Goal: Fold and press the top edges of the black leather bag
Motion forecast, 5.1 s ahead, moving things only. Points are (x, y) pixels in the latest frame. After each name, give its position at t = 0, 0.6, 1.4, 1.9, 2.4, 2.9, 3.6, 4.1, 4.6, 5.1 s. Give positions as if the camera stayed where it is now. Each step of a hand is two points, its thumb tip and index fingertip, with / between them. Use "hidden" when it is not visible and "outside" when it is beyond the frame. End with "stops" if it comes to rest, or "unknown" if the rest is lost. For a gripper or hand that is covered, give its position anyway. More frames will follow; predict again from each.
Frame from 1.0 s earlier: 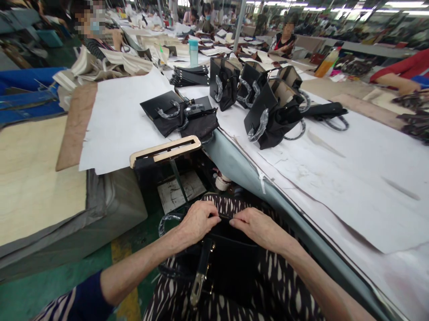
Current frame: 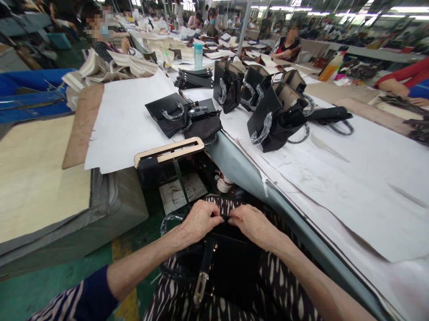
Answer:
black leather handbag: (221, 260) (222, 257) (224, 259) (223, 267) (226, 275) (226, 276) (226, 273) (223, 273) (223, 275) (219, 271)
left hand: (221, 219)/(216, 223) (199, 220)/(205, 213) (199, 218)/(203, 213) (205, 221)/(204, 228) (208, 230)/(205, 240) (210, 232)/(195, 238) (210, 233)/(194, 237) (213, 231)/(197, 238) (213, 230)/(198, 240) (197, 219)/(200, 228)
right hand: (232, 221)/(229, 224) (234, 221)/(243, 230) (235, 225)/(248, 232) (235, 233)/(251, 240) (235, 245)/(248, 254) (235, 245)/(252, 249) (232, 237)/(248, 248) (224, 234)/(236, 245) (216, 237)/(229, 245) (215, 232)/(229, 243)

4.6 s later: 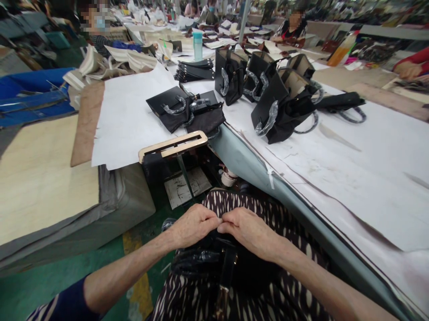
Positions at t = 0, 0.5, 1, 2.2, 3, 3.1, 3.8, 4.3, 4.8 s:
black leather handbag: (231, 264) (227, 260) (228, 263) (228, 262) (241, 249) (244, 248) (256, 251) (251, 255) (248, 254)
left hand: (220, 221)/(205, 231) (204, 211)/(207, 220) (208, 224)/(210, 228) (201, 225)/(208, 222) (215, 214)/(213, 228) (215, 212)/(213, 227) (241, 217)/(232, 228) (236, 218)/(229, 231) (235, 215)/(223, 227)
right hand: (224, 228)/(237, 236) (222, 224)/(237, 234) (222, 225)/(237, 234) (217, 221)/(230, 234) (250, 216)/(254, 227) (256, 217)/(262, 229) (273, 212)/(269, 228) (277, 239)/(272, 232) (275, 215)/(265, 223)

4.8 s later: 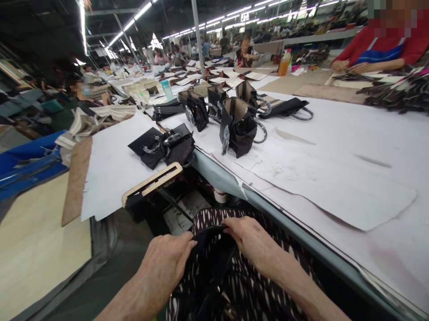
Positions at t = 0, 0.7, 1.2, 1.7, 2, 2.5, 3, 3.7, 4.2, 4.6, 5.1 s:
black leather handbag: (206, 272) (217, 230) (216, 219) (203, 225) (191, 226) (194, 250) (191, 262) (200, 262) (199, 249) (201, 240) (201, 238)
left hand: (192, 239)/(188, 252) (191, 201)/(191, 203) (191, 218)/(196, 206) (176, 213)/(170, 216) (175, 221)/(170, 226) (160, 243)/(155, 256) (159, 271)/(164, 246) (202, 227)/(204, 220) (179, 228)/(185, 231) (188, 213)/(189, 217) (192, 213)/(186, 218)
right hand: (228, 228)/(225, 237) (238, 195)/(234, 193) unknown

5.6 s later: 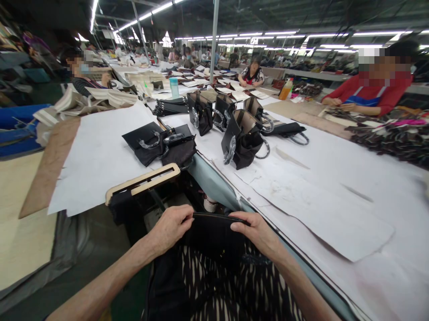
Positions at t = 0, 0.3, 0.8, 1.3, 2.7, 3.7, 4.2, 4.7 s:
black leather handbag: (204, 250) (204, 248) (203, 248) (193, 255) (186, 254) (183, 253) (183, 256) (182, 263)
left hand: (190, 219)/(187, 226) (189, 218)/(187, 224) (192, 219)/(191, 225) (190, 221)/(188, 225) (169, 224)/(178, 223) (171, 223)/(178, 224) (167, 225)/(175, 216) (165, 233)/(174, 219)
right hand: (232, 225)/(225, 221) (231, 221)/(223, 212) (218, 219)/(221, 226) (203, 217)/(203, 223) (201, 215)/(206, 222) (188, 216)/(193, 220) (180, 220)/(185, 226) (178, 229)/(177, 228)

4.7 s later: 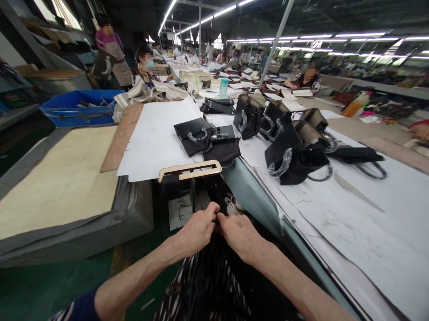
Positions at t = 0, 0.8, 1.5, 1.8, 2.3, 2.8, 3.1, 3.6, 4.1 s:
black leather handbag: (225, 260) (216, 233) (232, 293) (231, 293) (228, 296) (226, 293) stops
left hand: (211, 225)/(222, 215) (194, 204)/(206, 200) (210, 256)/(224, 249) (223, 237)/(215, 250) (229, 247)/(234, 255) (226, 247)/(226, 251) (226, 247)/(227, 252) (225, 242)/(225, 251) (229, 247)/(227, 251)
right hand: (221, 226)/(219, 224) (240, 222)/(239, 227) (265, 279)/(268, 293) (263, 276)/(261, 285) (261, 276)/(263, 288) (256, 269)/(263, 279) (248, 259)/(255, 272) (248, 255)/(257, 270) (248, 255)/(259, 269)

